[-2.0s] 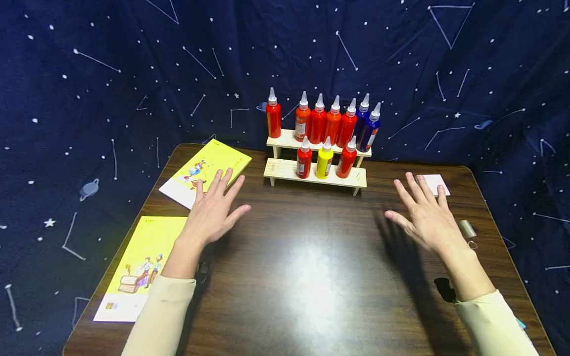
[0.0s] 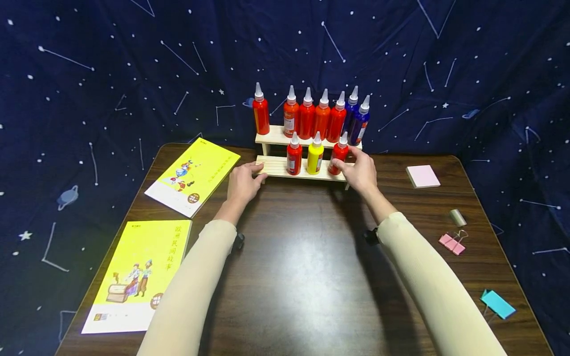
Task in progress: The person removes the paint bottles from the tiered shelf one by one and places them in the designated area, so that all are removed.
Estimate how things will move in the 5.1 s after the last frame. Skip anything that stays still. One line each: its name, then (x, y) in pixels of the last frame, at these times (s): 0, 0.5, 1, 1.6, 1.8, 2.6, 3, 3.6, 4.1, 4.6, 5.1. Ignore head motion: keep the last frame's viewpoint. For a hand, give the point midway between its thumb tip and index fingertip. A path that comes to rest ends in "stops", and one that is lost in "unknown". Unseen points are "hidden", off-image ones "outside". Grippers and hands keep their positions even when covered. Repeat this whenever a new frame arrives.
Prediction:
red paint bottle: (338, 156) (379, 158) (394, 172) stops
yellow paint bottle: (315, 156) (315, 156) (315, 156) (315, 156) (315, 156) (315, 156) (315, 156) (317, 157) (348, 164) (385, 191) (395, 193)
right hand: (327, 153) (364, 157) (381, 169) (380, 171) (381, 171) (325, 160) (306, 153) (306, 154) (336, 163) (374, 188) (386, 190)

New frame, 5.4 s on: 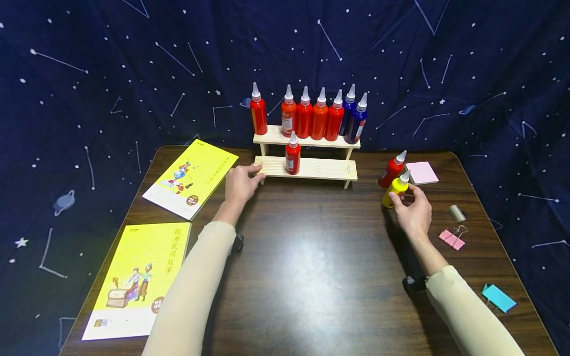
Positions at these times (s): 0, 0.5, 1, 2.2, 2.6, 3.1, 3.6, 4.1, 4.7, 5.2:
red paint bottle: (293, 157) (293, 157) (293, 157) (308, 162) (348, 179) (385, 209) (397, 209) stops
right hand: (386, 188) (389, 186) (322, 176) (296, 160) (334, 178) (371, 207) (383, 207) (386, 206) (364, 166) (348, 124)

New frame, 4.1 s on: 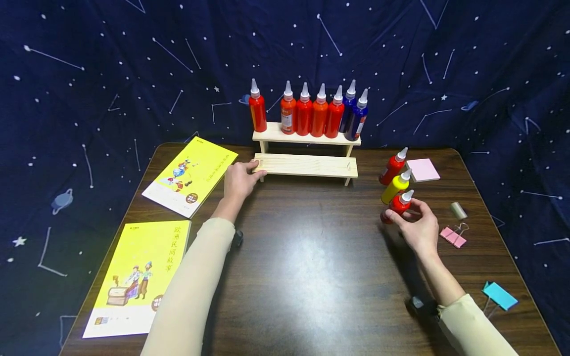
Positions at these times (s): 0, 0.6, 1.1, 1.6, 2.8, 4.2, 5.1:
blue paint bottle: (357, 119) (357, 119) (357, 118) (357, 117) (353, 177) (362, 184) (362, 184)
right hand: (386, 204) (365, 163) (348, 121) (347, 115) (343, 176) (354, 172) (343, 103)

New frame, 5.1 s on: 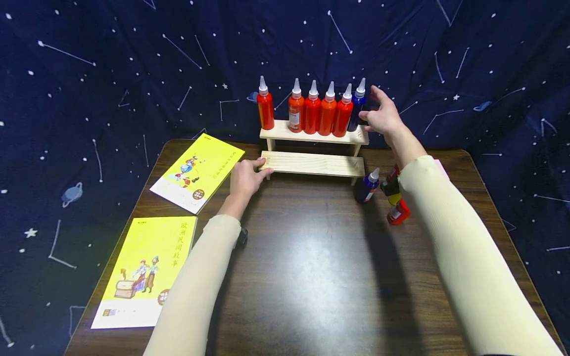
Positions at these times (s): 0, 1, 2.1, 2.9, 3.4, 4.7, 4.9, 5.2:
blue paint bottle: (356, 108) (360, 113) (333, 184) (341, 187) stops
red paint bottle: (343, 115) (343, 115) (343, 115) (343, 115) (343, 115) (346, 115) (353, 112) (363, 110)
right hand: (352, 102) (347, 107) (320, 177) (328, 181) (335, 151) (337, 106) (344, 103) (354, 102)

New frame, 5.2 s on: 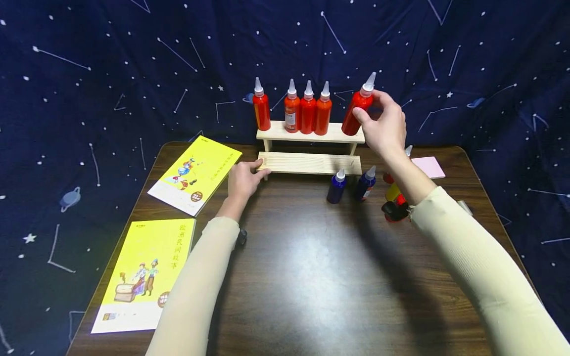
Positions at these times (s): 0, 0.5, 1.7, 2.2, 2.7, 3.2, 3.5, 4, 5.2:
red paint bottle: (357, 109) (360, 187) (355, 206) stops
orange paint bottle: (322, 113) (322, 113) (322, 113) (322, 113) (322, 113) (325, 112) (342, 98) (373, 117) (379, 217)
right hand: (349, 101) (350, 180) (354, 194) (335, 133) (314, 106) (316, 106) (333, 91) (364, 111) (370, 215)

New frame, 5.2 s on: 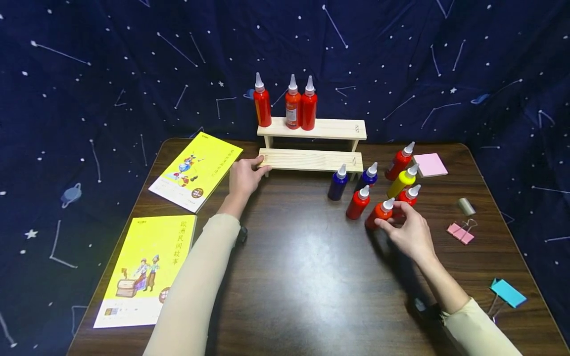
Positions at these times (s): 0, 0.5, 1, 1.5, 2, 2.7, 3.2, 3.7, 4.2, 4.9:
red paint bottle: (308, 108) (308, 108) (308, 108) (308, 108) (309, 108) (319, 114) (330, 211) (348, 217) stops
right hand: (371, 213) (380, 197) (329, 123) (303, 98) (299, 100) (309, 109) (322, 207) (337, 214) (344, 214) (338, 176)

